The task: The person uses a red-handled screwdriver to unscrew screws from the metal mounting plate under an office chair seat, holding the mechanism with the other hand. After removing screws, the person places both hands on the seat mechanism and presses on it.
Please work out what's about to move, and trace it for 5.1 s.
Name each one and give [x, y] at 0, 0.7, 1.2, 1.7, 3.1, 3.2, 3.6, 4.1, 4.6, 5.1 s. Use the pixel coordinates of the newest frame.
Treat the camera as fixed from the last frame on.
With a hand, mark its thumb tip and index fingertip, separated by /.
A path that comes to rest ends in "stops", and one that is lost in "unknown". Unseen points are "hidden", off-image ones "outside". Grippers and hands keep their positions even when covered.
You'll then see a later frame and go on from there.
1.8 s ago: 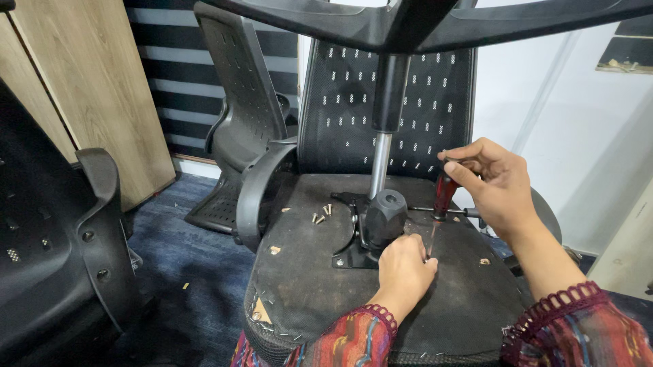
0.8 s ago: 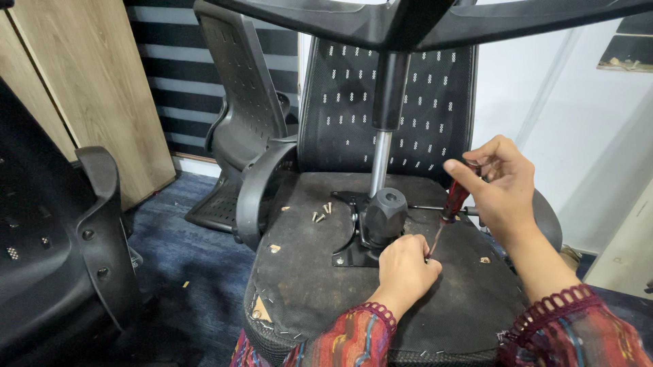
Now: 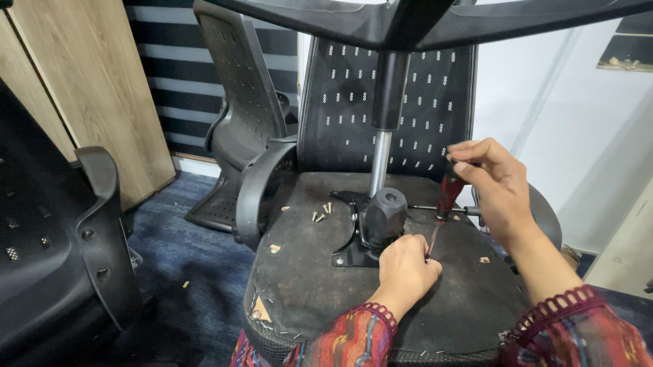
right hand: [458, 166]/[458, 159] [456, 165]/[450, 159] [451, 165]/[457, 161] [439, 170]/[460, 165] [446, 169]/[455, 165] [453, 169]/[451, 162] [439, 173]/[453, 164] [451, 167]/[457, 163] stops

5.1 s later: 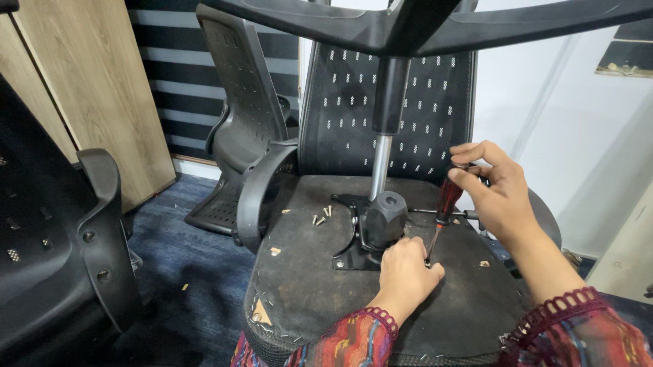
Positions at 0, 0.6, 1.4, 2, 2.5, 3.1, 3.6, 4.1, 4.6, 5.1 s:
right hand: [451, 172]/[456, 164] [452, 169]/[457, 162] [463, 165]/[464, 165] [454, 169]/[454, 164] [454, 172]/[459, 166] [448, 174]/[459, 170] [446, 171]/[460, 166] [443, 174]/[441, 165] [447, 174]/[445, 164] [450, 178]/[456, 169]

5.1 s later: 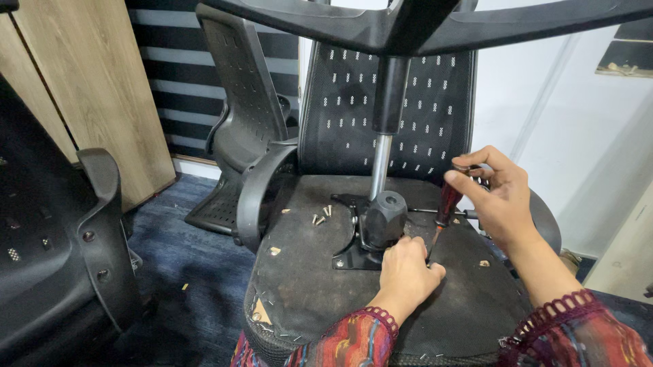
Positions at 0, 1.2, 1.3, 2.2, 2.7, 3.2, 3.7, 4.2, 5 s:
right hand: [450, 178]/[456, 168] [450, 174]/[462, 169] [459, 170]/[461, 164] [446, 174]/[451, 167] [462, 169]/[458, 162] [449, 176]/[461, 164] [449, 173]/[467, 167] [461, 169]/[468, 164] [441, 176]/[453, 170]

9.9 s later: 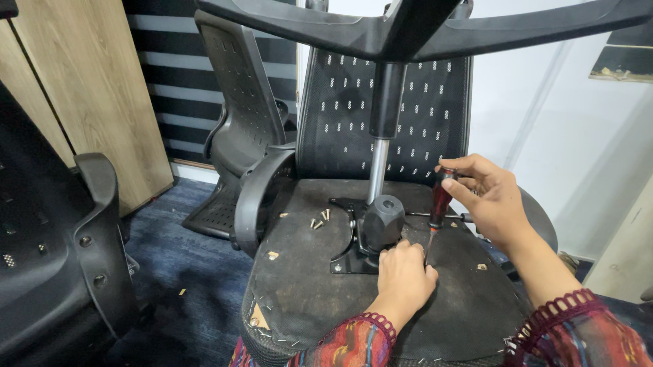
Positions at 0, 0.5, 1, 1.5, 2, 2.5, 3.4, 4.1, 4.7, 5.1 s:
right hand: [445, 186]/[442, 170] [452, 177]/[445, 167] [444, 181]/[448, 171] [442, 182]/[459, 176] [454, 180]/[460, 171] [453, 184]/[455, 171] [442, 190]/[442, 166] [434, 200]/[434, 167] [428, 198]/[443, 166] [431, 196]/[433, 169]

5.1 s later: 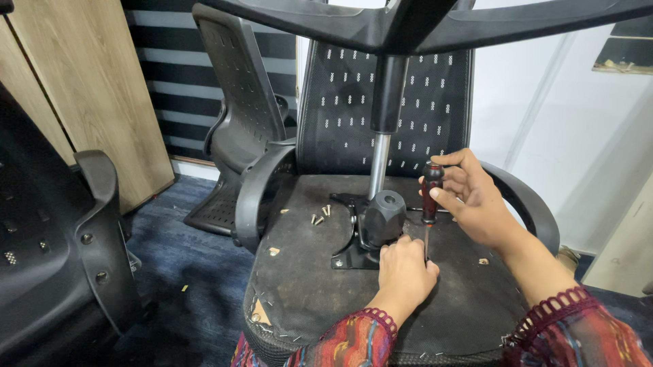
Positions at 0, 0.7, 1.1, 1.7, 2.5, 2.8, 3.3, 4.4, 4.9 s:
red-handled screwdriver: [430, 206] [440, 208] [461, 210] [503, 212] [471, 244] [472, 244] [509, 233] [525, 205] [531, 205]
left hand: [429, 264]/[420, 257] [430, 263]/[422, 256] [430, 264]/[425, 257] [444, 253]/[444, 249] [319, 207]/[316, 193] [322, 221]/[326, 211] [322, 214]/[328, 213] [474, 239]/[479, 230] [479, 248]/[479, 244]
right hand: [433, 193]/[434, 165] [430, 198]/[450, 167] [457, 209]/[490, 171] [512, 189]/[551, 171] [474, 218]/[467, 210] [476, 215]/[469, 208] [519, 201]/[514, 194] [527, 191]/[548, 177] [532, 193]/[554, 180]

